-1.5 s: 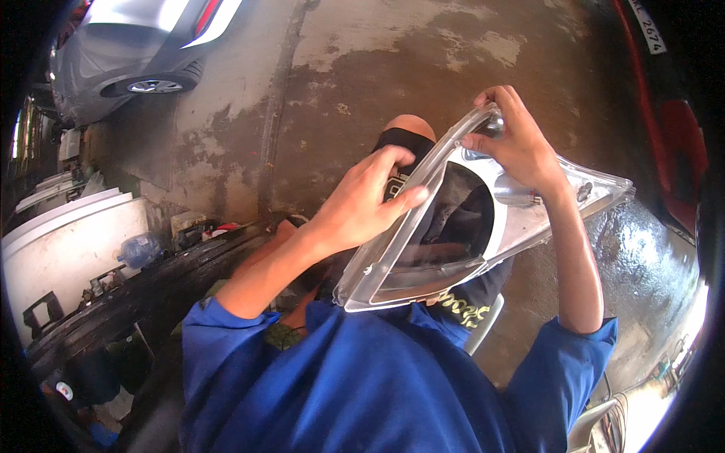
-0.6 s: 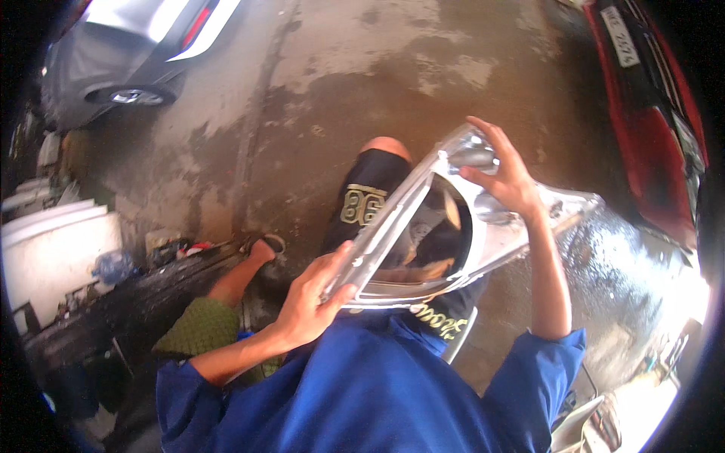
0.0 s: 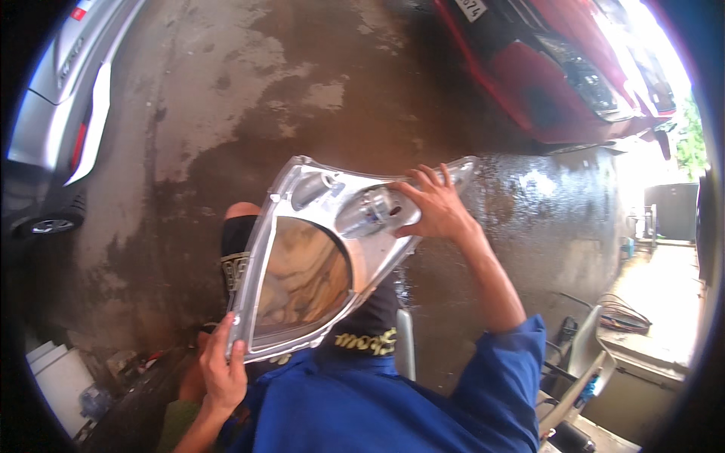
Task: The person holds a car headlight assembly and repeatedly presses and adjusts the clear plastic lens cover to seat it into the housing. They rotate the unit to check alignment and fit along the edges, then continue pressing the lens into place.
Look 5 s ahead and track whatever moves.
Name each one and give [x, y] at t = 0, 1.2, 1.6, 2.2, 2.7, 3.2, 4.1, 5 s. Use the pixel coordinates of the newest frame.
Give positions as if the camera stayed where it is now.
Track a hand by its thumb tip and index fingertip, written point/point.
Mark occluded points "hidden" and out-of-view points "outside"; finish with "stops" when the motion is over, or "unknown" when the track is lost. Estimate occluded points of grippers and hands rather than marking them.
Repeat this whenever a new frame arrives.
chrome headlight housing bezel: [346, 243] [304, 265] [303, 265] [302, 264] [305, 262] [306, 262] [303, 265] [311, 255]
clear plastic headlight lens cover: [328, 258] [282, 267] [280, 265] [279, 261] [291, 255] [299, 254] [290, 264] [303, 255]
left hand: [238, 342]/[230, 317] [164, 292]/[148, 266] [153, 296]/[149, 261] [150, 289]/[147, 252] [147, 281]/[148, 250] [143, 289]/[144, 256] [147, 290]/[148, 256] [275, 355]/[270, 321]
right hand: [400, 233]/[392, 183] [365, 269]/[364, 228] [366, 272]/[367, 230] [366, 275]/[369, 232] [360, 281]/[368, 241] [358, 281]/[365, 241] [363, 282]/[369, 239] [382, 267]/[394, 217]

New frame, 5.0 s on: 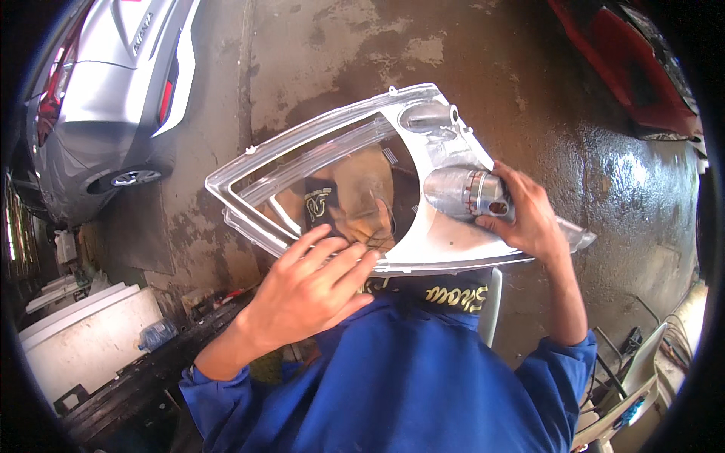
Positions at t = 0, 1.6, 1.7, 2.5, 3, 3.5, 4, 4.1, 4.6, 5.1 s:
chrome headlight housing bezel: [417, 195] [445, 223] [445, 224] [454, 225] [461, 213] [463, 223] [508, 202] [516, 196] [519, 183] [489, 184]
left hand: [363, 294]/[366, 256] [385, 317]/[420, 267] [389, 318]/[420, 269] [397, 288]/[409, 276] [388, 261]/[402, 253] [415, 275]/[431, 253] [502, 269]/[482, 234] [511, 264]/[488, 228] [506, 221]/[487, 190] [453, 254]/[451, 233]
right hand: [485, 219]/[501, 168] [509, 240]/[507, 207] [509, 241]/[508, 209] [509, 237]/[513, 207] [514, 225]/[521, 196] [520, 229]/[519, 197] [555, 212]/[544, 180] [561, 208]/[551, 174] [564, 194]/[555, 166] [546, 193]/[545, 153]

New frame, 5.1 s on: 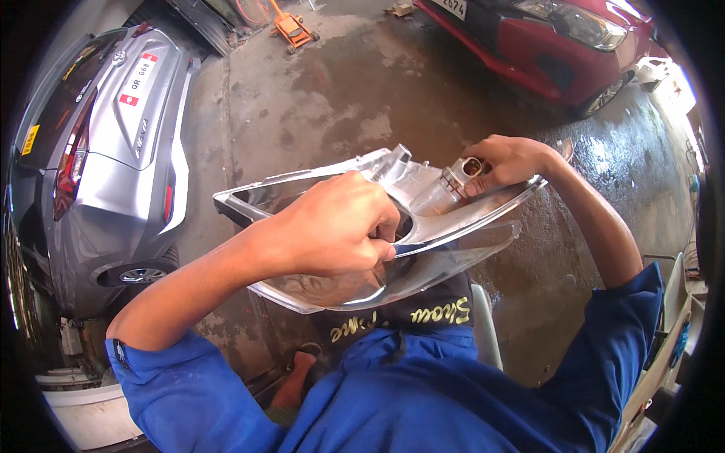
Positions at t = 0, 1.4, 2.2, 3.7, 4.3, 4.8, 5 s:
chrome headlight housing bezel: [410, 204] [336, 173] [348, 185] [364, 251] stops
clear plastic headlight lens cover: [385, 272] [385, 272] [385, 272] [385, 272] [385, 272] [363, 225] [361, 228]
left hand: [384, 249]/[381, 238] [282, 256]/[283, 233] [299, 248]/[293, 236] [350, 328]/[348, 313] [352, 329]/[352, 314] [347, 318]/[346, 304] [347, 318]/[347, 305]
right hand: [466, 195]/[465, 169] [395, 180]/[414, 135] [410, 188]/[430, 145] [409, 260]/[411, 222] [412, 262]/[413, 227] stops

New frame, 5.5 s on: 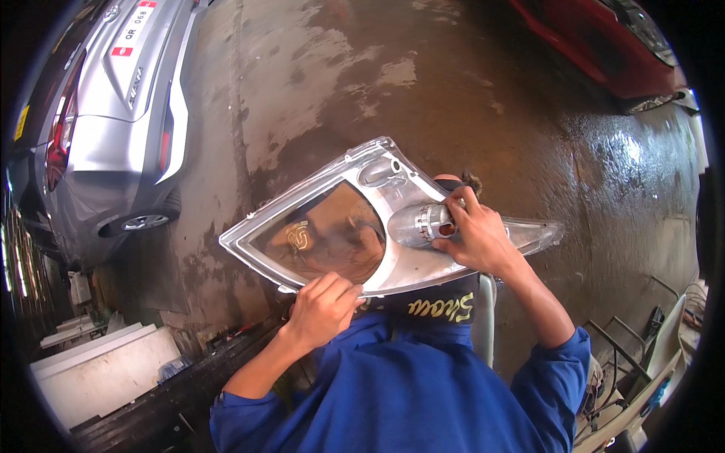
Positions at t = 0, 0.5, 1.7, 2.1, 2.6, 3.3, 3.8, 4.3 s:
clear plastic headlight lens cover: [367, 230] [367, 232] [368, 232] [365, 232] [366, 228] [367, 226] [382, 231] [385, 224]
left hand: [358, 303]/[358, 289] [358, 303]/[359, 290] [355, 300]/[355, 286] [366, 293]/[363, 283] [379, 291]/[373, 286] [373, 290]/[370, 283] [365, 294]/[366, 282] [361, 297]/[362, 283]
right hand: [441, 244]/[451, 208] [446, 243]/[454, 200] [440, 241]/[451, 205] [451, 238]/[456, 198] [459, 231]/[463, 191] [456, 234]/[463, 195] [445, 241]/[455, 206] [443, 239]/[452, 199]

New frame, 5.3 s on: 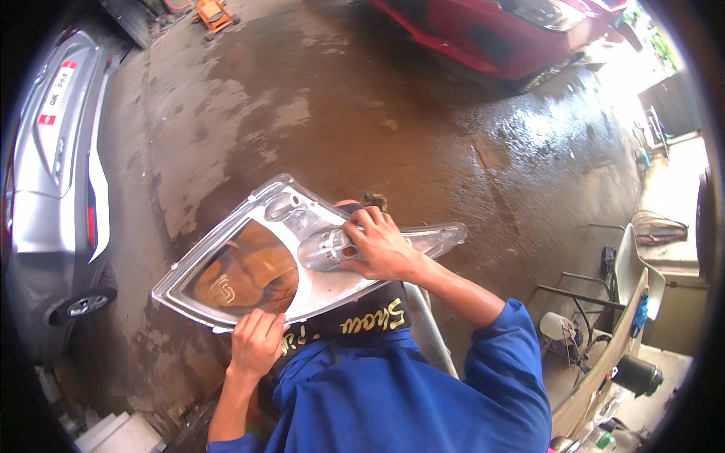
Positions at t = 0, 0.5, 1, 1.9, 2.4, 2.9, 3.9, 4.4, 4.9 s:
left hand: [283, 330]/[281, 318] [287, 328]/[284, 318] [284, 325]/[282, 315] [184, 312]/[159, 296] [167, 276]/[168, 255] [172, 275]/[175, 254] [174, 274]/[174, 253] [174, 267]/[179, 250] [173, 265]/[178, 249]
right hand: [345, 262]/[349, 229] [350, 263]/[352, 228] [353, 262]/[354, 229] [351, 257]/[345, 220] [351, 254]/[347, 216] [354, 250]/[349, 214] [294, 306]/[289, 296] [295, 300]/[289, 294] [297, 301]/[292, 293]

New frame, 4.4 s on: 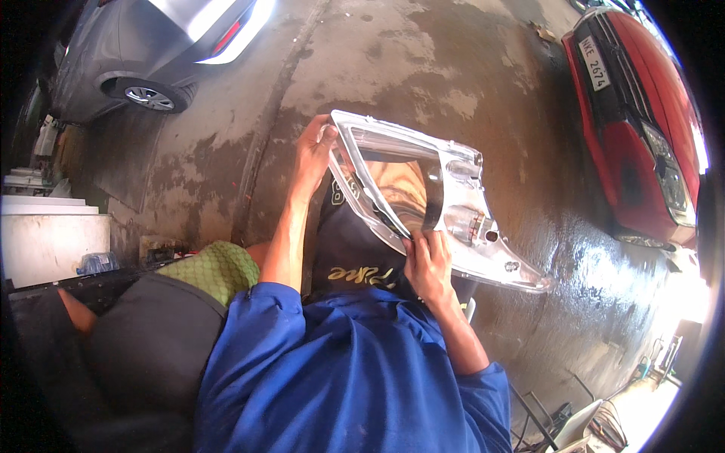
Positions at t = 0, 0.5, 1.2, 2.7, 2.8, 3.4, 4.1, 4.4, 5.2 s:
left hand: [333, 128]/[338, 120] [333, 126]/[338, 118] [335, 118]/[340, 118] [326, 112]/[336, 121] stops

